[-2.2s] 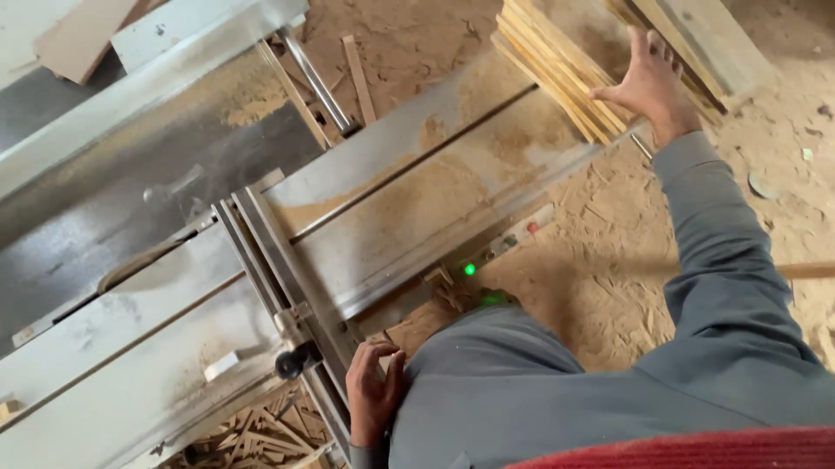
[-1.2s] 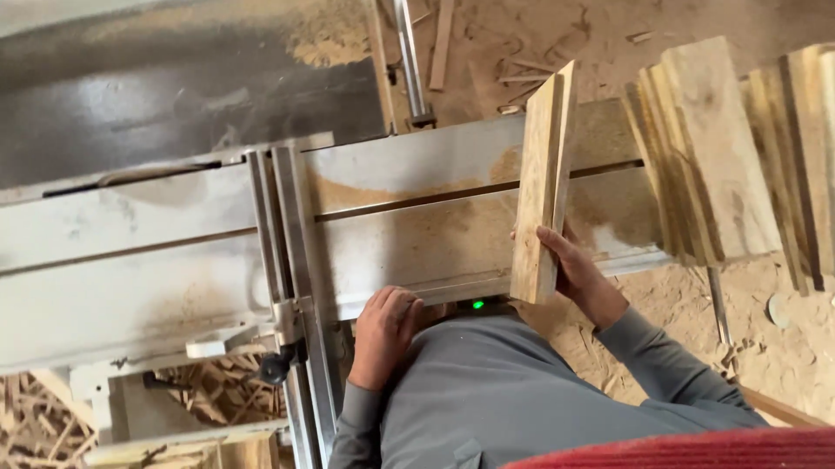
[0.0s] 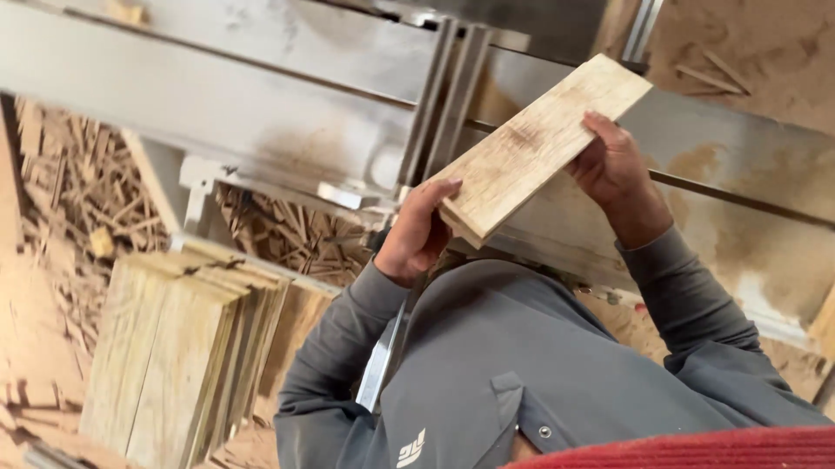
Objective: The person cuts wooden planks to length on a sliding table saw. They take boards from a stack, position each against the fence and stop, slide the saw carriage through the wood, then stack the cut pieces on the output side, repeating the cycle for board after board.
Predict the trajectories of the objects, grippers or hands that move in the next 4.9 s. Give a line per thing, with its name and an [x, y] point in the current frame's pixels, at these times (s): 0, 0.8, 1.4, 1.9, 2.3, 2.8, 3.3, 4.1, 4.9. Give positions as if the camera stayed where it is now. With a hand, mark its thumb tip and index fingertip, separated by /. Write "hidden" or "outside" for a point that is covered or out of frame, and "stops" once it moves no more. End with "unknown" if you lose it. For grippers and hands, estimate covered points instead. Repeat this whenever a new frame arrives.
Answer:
pair of wooden planks: [538, 147] [401, 41] [413, 72] [416, 106] [414, 112] [408, 103] [408, 104] [414, 101] [402, 90]
left hand: [453, 179]/[469, 178] [362, 125]/[356, 79] [381, 157]/[375, 120] [378, 175]/[374, 151] [364, 173]/[368, 159] [353, 204]/[345, 176] [343, 198]/[341, 171] [390, 141]/[376, 136] [399, 131]/[379, 113]
right hand: [592, 116]/[571, 106] outside outside unknown

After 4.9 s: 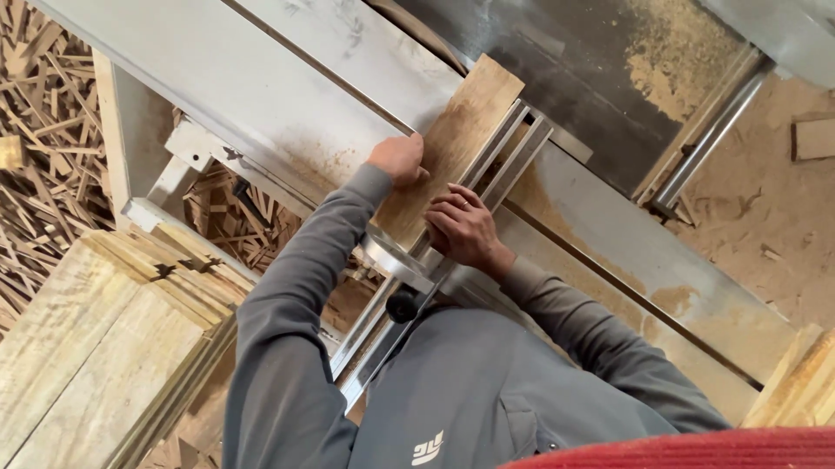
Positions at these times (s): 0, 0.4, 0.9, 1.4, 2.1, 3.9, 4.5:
pair of wooden planks: [450, 146] [451, 149] [446, 155] [447, 156] [446, 141] [453, 159] [445, 163]
left hand: [425, 176]/[411, 150] [422, 176]/[407, 151] [424, 171]/[408, 144] [430, 174]/[415, 144] [438, 156]/[432, 137] [406, 200]/[405, 172] [430, 175]/[409, 165]
right hand: [429, 220]/[427, 215] [431, 219]/[430, 216] [430, 227]/[428, 219] [431, 226]/[429, 220] [446, 203]/[448, 194] unknown

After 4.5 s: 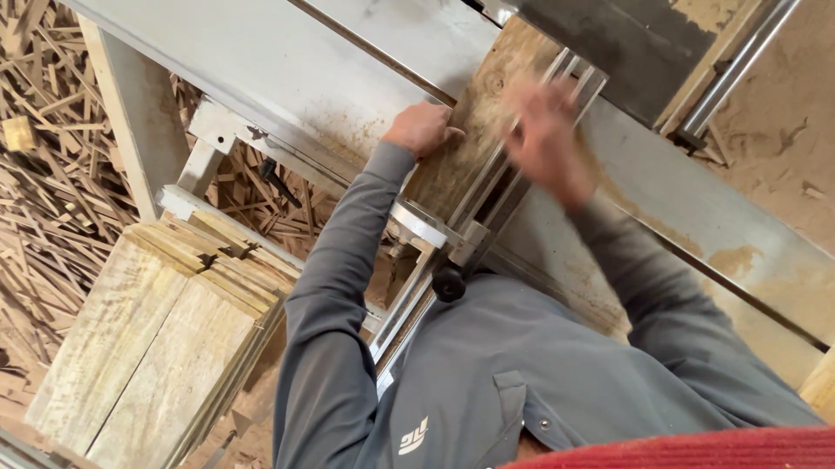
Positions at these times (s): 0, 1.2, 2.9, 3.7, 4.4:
pair of wooden planks: [480, 120] [480, 130] [393, 371] [297, 354] [293, 338]
left hand: [464, 135]/[440, 126] [461, 130]/[439, 123] [356, 377]/[355, 349] [302, 418]/[220, 422] [286, 391]/[231, 396]
right hand: [500, 122]/[509, 95] [482, 177]/[485, 175] [440, 341]/[428, 284] [332, 285]/[339, 268] [347, 303]/[324, 231]

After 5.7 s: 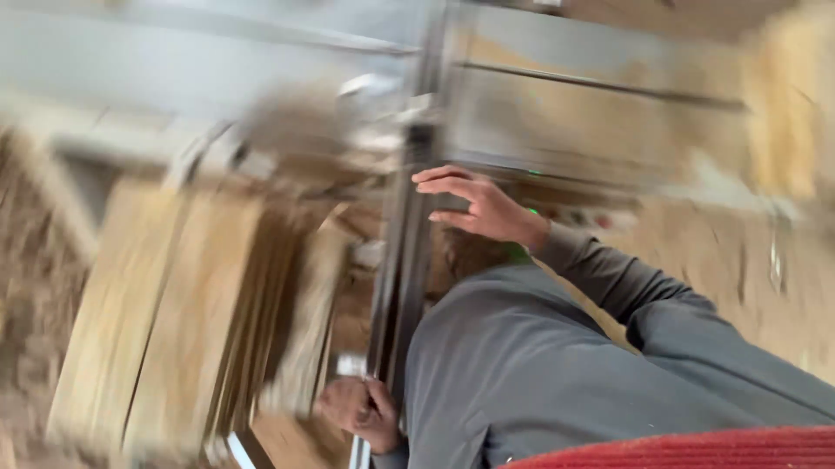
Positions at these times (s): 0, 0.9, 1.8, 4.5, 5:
pair of wooden planks: hidden hidden outside [390, 49] [396, 58]
metal flip stop: [372, 94] [372, 94] [372, 94] [385, 83] [379, 93]
left hand: [363, 372]/[365, 390] [478, 175]/[457, 186] outside [356, 138]/[350, 110] [370, 144]/[340, 107]
right hand: [436, 214]/[425, 176] [790, 130]/outside outside unknown

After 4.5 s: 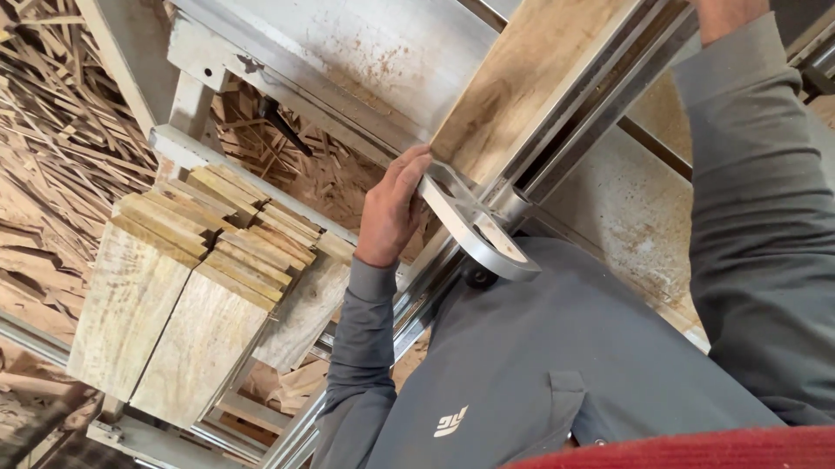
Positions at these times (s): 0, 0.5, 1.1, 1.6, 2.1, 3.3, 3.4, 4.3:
pair of wooden planks: [528, 76] [532, 74] [558, 52] [557, 34] [545, 38] [534, 57] stops
sliding saw carriage with fence: [594, 98] [594, 98] [594, 98] [594, 98] [594, 98] [578, 105] [584, 103] [577, 106]
metal flip stop: [476, 224] [465, 210] [474, 205] [467, 211] [461, 224] stops
left hand: [420, 185]/[426, 157] [436, 177]/[419, 125] [461, 150]/[450, 118] [456, 154]/[451, 119] [474, 56]/[468, 38] [480, 61]/[469, 51] [482, 60]/[471, 49] [513, 63]/[490, 23]

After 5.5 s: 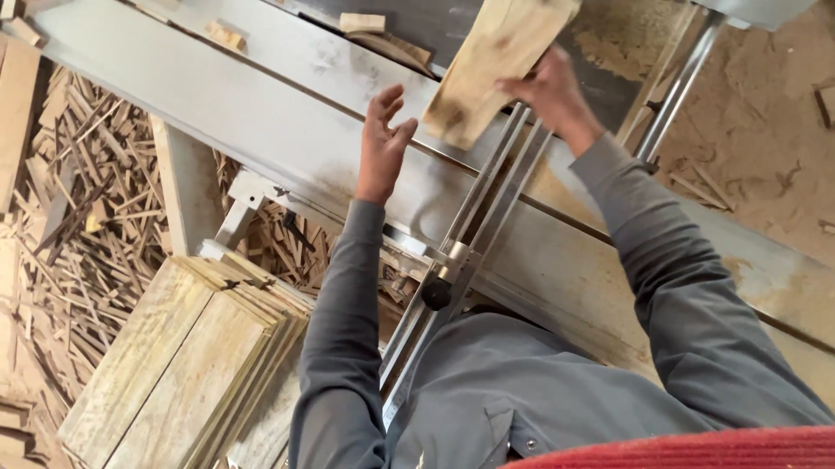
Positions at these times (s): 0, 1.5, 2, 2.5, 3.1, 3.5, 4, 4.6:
pair of wooden planks: [496, 59] [474, 172] [469, 191] [462, 184] [464, 170] [461, 172] [461, 172] [464, 162]
left hand: [417, 123]/[402, 89] [434, 215]/[433, 184] [440, 217]/[421, 214] [449, 190]/[432, 193] [442, 188]/[430, 186] [441, 184]/[427, 185] [444, 180]/[433, 181] [450, 190]/[433, 179]

